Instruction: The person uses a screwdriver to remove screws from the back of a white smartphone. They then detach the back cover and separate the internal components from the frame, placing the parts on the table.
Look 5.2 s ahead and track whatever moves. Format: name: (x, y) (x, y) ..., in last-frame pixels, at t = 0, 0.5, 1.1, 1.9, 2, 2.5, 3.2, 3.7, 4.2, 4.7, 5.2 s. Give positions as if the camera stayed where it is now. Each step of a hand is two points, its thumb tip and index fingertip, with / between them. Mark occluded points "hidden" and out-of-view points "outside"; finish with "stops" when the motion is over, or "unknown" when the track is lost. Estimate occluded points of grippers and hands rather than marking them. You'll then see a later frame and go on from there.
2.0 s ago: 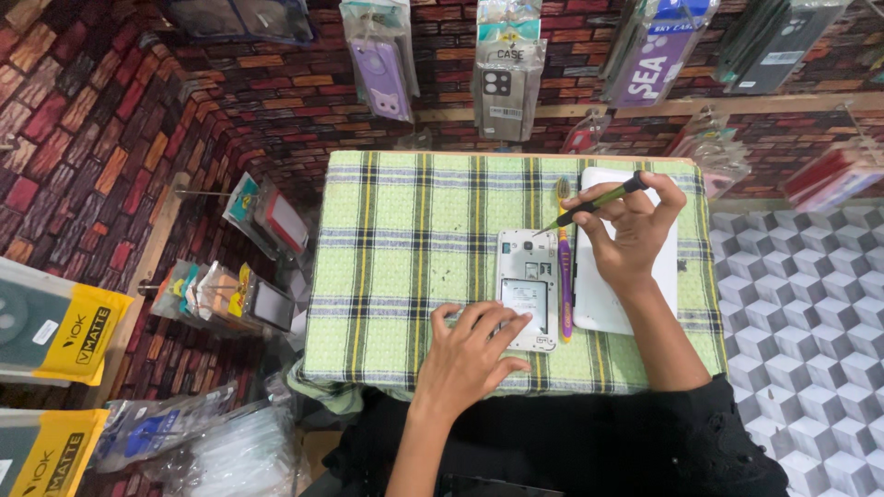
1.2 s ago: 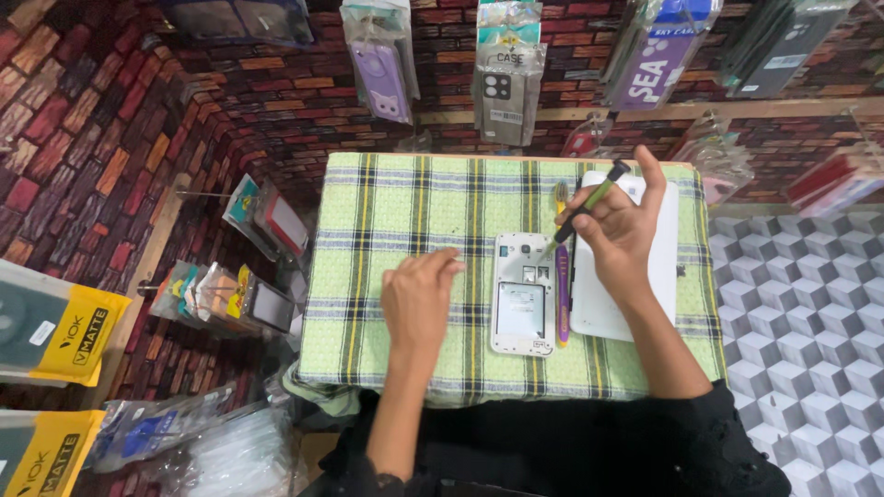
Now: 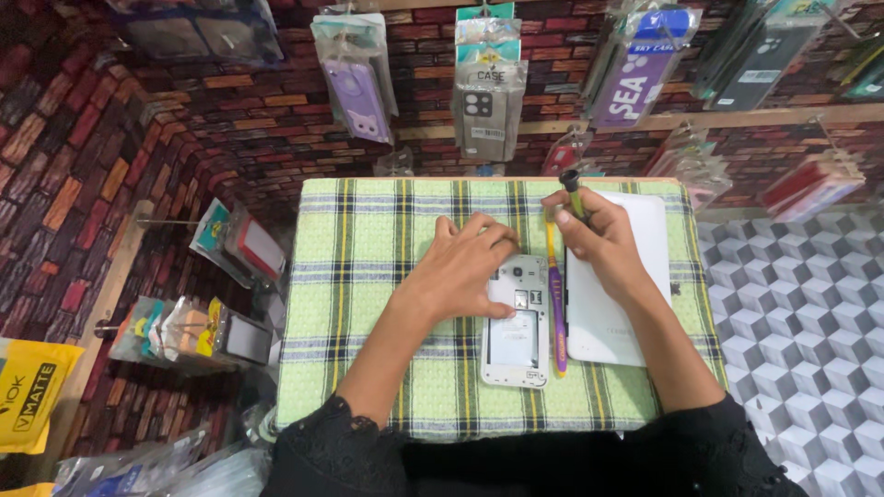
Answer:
green and black screwdriver: (579, 210) (582, 210) (540, 274) (541, 277) (544, 274) (544, 286) (518, 362) (544, 345) (557, 319) (551, 230) (502, 247)
white phone back frame: (515, 318) (460, 236) (387, 175) (370, 239) stops
blue main circuit board: hidden (523, 286) (510, 289) (510, 292) (507, 284) (467, 246) (391, 236) (393, 262) stops
blue L-shaped circuit board: hidden (534, 375) (534, 375) (534, 375) (534, 375) (534, 375) (518, 382) (520, 328) (522, 272) (382, 256) (389, 282)
left hand: (506, 319)/(515, 254) (452, 242)/(431, 173) (387, 177)/(345, 122) (326, 205)/(353, 160) (331, 190)/(348, 155) (476, 252)/(474, 249) (372, 212)/(371, 195) (427, 217)/(425, 200) (525, 286)/(535, 265) (397, 203)/(375, 224) (430, 223)/(414, 225)
right hand: (558, 216)/(548, 208) (555, 223)/(550, 212) (525, 317)/(531, 269) (531, 312)/(529, 273) (530, 307)/(529, 270) (526, 294)/(528, 271) (523, 399)/(531, 364) (537, 373)/(534, 350) (556, 344)/(544, 312) (544, 246)/(558, 196) (518, 261)/(514, 246)

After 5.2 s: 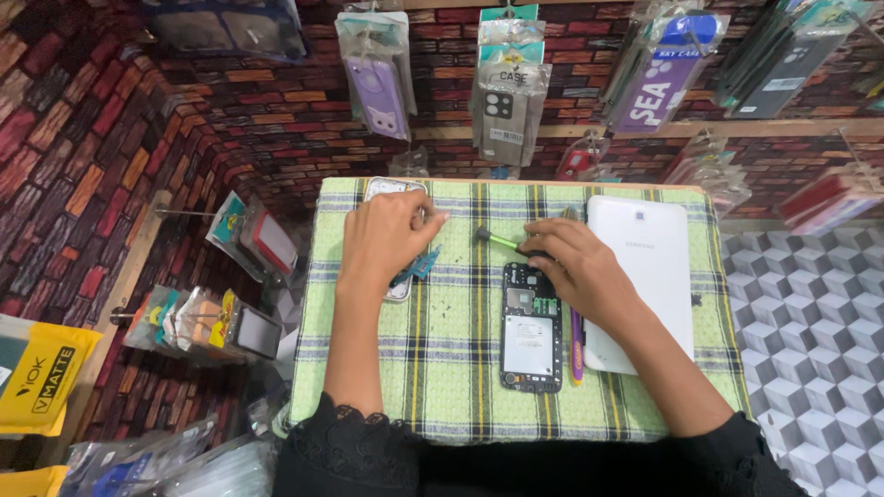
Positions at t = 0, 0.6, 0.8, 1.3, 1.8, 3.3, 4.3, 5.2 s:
green and black screwdriver: (517, 246) (464, 215) (474, 215) (515, 215) (559, 190) (600, 195) stops
smartphone body: (532, 327) (532, 327) (532, 327) (532, 327) (532, 327) (532, 327) (531, 292) (531, 289)
yellow and purple toothbrush: (576, 320) (576, 320) (570, 296) (620, 241) (623, 271) (639, 227) (610, 228) (606, 278)
left hand: (446, 219)/(429, 221) (469, 224)/(459, 210) (478, 224)/(467, 213) (513, 225)/(504, 214) (547, 193)/(541, 189) (539, 197)/(546, 155) (517, 362)/(536, 230) (522, 351)/(536, 226)
right hand: (532, 260)/(528, 245) (554, 243)/(586, 250) (545, 258)/(576, 254) (651, 204)/(637, 207) (631, 219)/(619, 226) (631, 222)/(628, 203) (612, 239)/(610, 218) (624, 298)/(610, 286)

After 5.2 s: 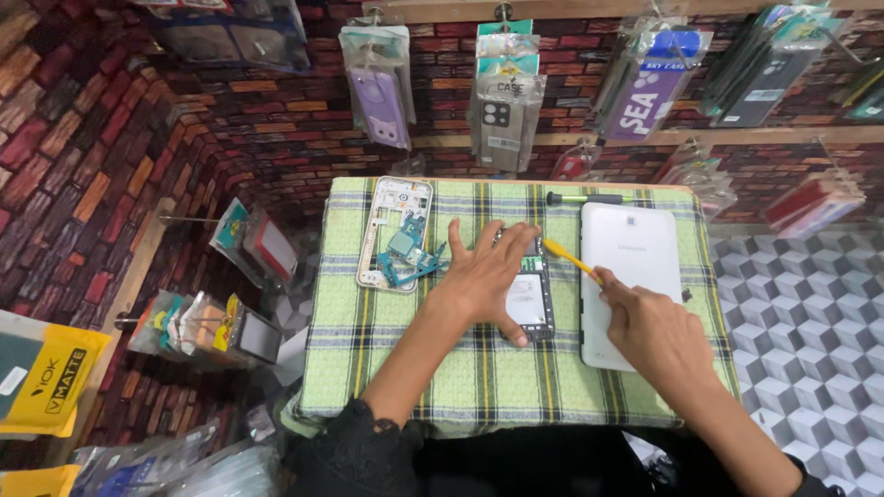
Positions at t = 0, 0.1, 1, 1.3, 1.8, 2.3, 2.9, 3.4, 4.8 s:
blue main circuit board: (409, 243) (409, 243) (426, 240) (447, 247) (551, 247) (531, 255) (520, 257) (514, 259) (511, 264)
yellow and purple toothbrush: (597, 276) (597, 278) (697, 263) (690, 283) stops
left hand: (518, 350)/(530, 229) (520, 350)/(534, 225) (439, 268)/(434, 242) (468, 271)/(449, 245) (555, 265)/(543, 227) (529, 281)/(527, 238) (519, 282)/(520, 233) (506, 288)/(510, 244) (502, 293)/(513, 239)
right hand: (615, 297)/(601, 286) (617, 302)/(596, 273) (697, 283)/(703, 249) (688, 307)/(693, 281) (556, 229)/(548, 206) (690, 253)/(709, 229) (691, 274)/(706, 254) (606, 261)/(598, 234) (538, 289)/(537, 265)

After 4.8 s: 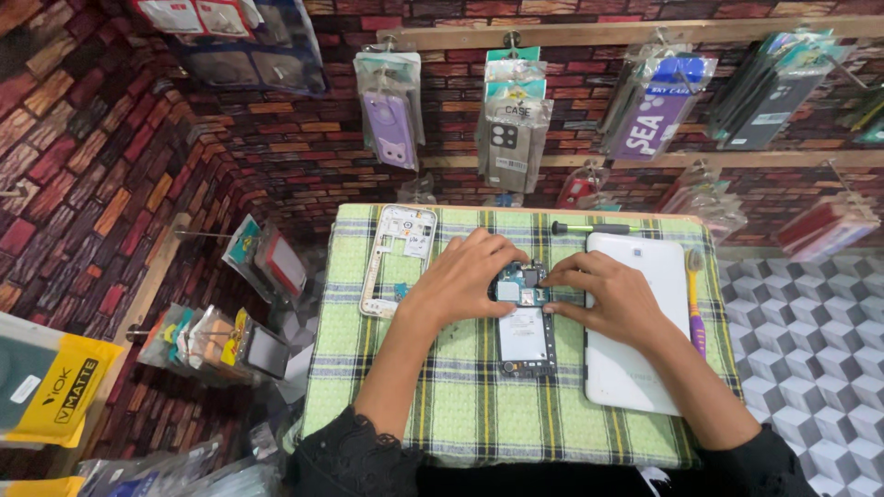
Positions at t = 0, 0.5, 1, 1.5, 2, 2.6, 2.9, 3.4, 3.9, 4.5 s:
blue main circuit board: (521, 287) (521, 288) (521, 287) (519, 282) (520, 281) (515, 276) stops
blue L-shaped circuit board: (402, 291) (402, 291) (402, 291) (402, 291) (402, 291) (426, 317) (456, 291) (564, 331) (540, 348) (572, 366)
left hand: (511, 315)/(522, 262) (509, 298)/(514, 265) (516, 289)/(517, 264) (448, 224)/(444, 209) (402, 233)/(400, 202) (399, 319)/(402, 301) (428, 281)/(425, 272) (523, 322)/(524, 303) (505, 333)/(498, 329) (537, 365)/(540, 353)
right hand: (548, 311)/(546, 287) (547, 310)/(543, 290) (549, 313)/(543, 298) (550, 308)/(540, 295) (555, 294)/(546, 283) (547, 286)/(542, 278) (544, 282)/(540, 276) (541, 279)/(539, 271) stops

